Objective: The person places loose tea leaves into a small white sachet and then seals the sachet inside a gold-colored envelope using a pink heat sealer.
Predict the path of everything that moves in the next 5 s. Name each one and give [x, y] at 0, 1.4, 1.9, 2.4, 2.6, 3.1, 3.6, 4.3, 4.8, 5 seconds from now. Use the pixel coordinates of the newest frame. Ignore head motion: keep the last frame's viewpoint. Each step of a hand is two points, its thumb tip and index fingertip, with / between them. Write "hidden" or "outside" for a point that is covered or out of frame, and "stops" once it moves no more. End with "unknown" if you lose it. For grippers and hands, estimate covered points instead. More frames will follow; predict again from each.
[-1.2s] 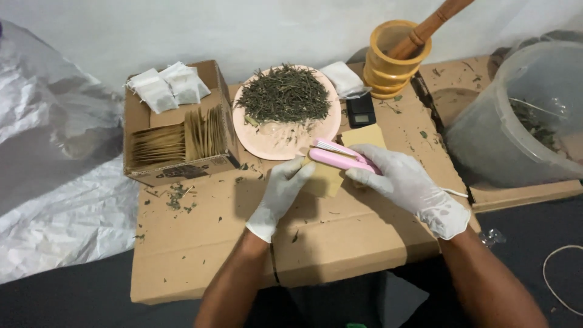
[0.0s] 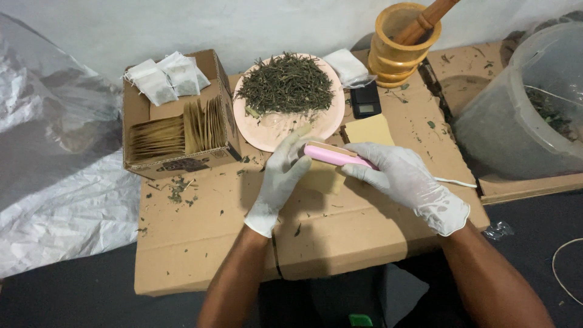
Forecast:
pink heat sealer: [341, 157] [339, 167] [348, 151] [356, 134] [358, 129] [358, 128] [357, 129] [354, 135] [351, 139] [351, 139]
gold paper envelope: [324, 171] [323, 182] [328, 165] [332, 150] [333, 146] [332, 145] [332, 147] [333, 152] [330, 156] [331, 157]
left hand: [313, 156]/[310, 125] [329, 174]/[327, 147] [328, 180]/[327, 156] [329, 179]/[329, 170] [334, 179]/[333, 171] [339, 174]/[338, 179] [337, 169]/[337, 175] [325, 156]/[325, 153] [321, 158]/[324, 162] [319, 158]/[323, 163]
right hand: [339, 168]/[340, 148] [342, 180]/[335, 160] [349, 161]/[350, 143] [354, 142]/[357, 131] [361, 142]/[362, 145] [359, 142]/[361, 133] [361, 142]/[361, 137] [356, 143]/[357, 139] [353, 149]/[353, 138] [355, 149]/[355, 137]

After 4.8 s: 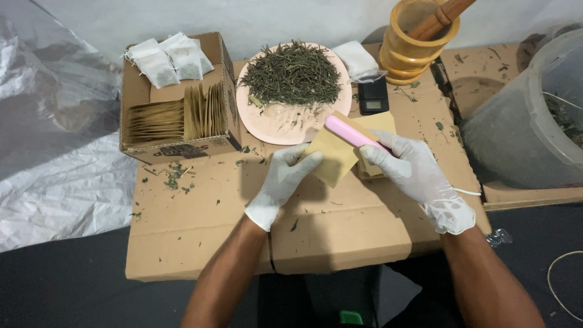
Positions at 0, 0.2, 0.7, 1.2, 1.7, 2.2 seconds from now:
pink heat sealer: [356, 136] [356, 136] [346, 151] [345, 154] [345, 153] [348, 151]
gold paper envelope: [333, 152] [334, 153] [327, 165] [327, 168] stops
right hand: [358, 146]/[359, 135] [359, 146]/[361, 134] [349, 162]/[353, 142] [348, 164]/[346, 143] stops

